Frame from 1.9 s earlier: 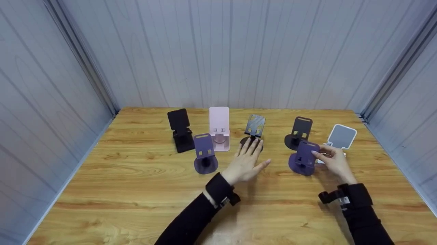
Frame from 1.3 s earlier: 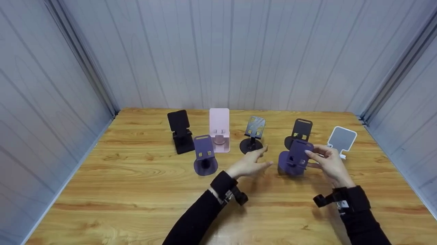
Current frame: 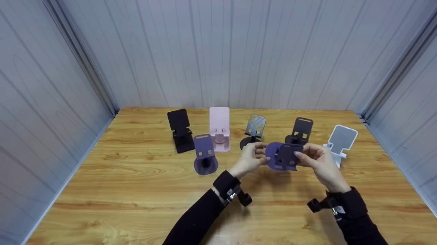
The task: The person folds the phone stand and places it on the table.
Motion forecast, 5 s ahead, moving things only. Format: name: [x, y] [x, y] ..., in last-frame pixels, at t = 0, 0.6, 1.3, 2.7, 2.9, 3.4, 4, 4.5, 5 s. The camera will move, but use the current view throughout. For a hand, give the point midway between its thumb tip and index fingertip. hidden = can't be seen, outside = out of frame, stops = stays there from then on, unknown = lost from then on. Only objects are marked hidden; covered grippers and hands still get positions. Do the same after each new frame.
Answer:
purple phone stand with round base: [284, 157] [285, 156] [288, 160] [285, 157] [284, 158] [282, 160] [282, 161] [287, 158] [295, 158]
left hand: [267, 152] [268, 149] [271, 148] [275, 148] [276, 154] [275, 157] [274, 158] [274, 146] [269, 143]
right hand: [293, 154] [297, 154] [293, 159] [287, 151] [286, 153] [283, 155] [280, 157] [287, 153] [297, 153]

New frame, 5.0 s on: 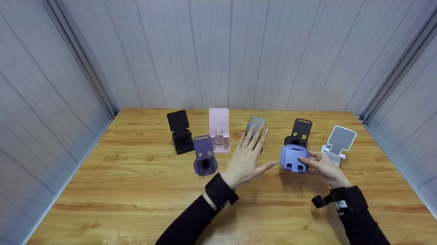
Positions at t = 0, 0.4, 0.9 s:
purple phone stand with round base: [294, 159] [300, 164] [304, 167]
left hand: [269, 144] [256, 147] [240, 152]
right hand: [296, 154] [301, 158] [307, 161]

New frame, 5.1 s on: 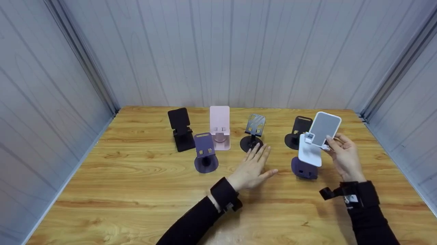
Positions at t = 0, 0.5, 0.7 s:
white phone stand: [318, 139] [302, 142] [297, 143]
right hand: [325, 134] [307, 136] [302, 138]

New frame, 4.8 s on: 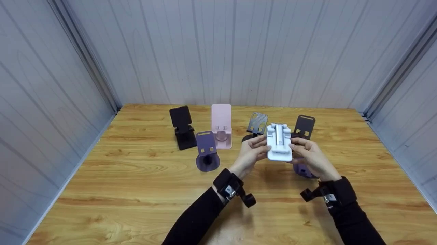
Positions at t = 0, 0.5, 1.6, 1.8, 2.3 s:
white phone stand: hidden [283, 142] [327, 157] [333, 163] [334, 167]

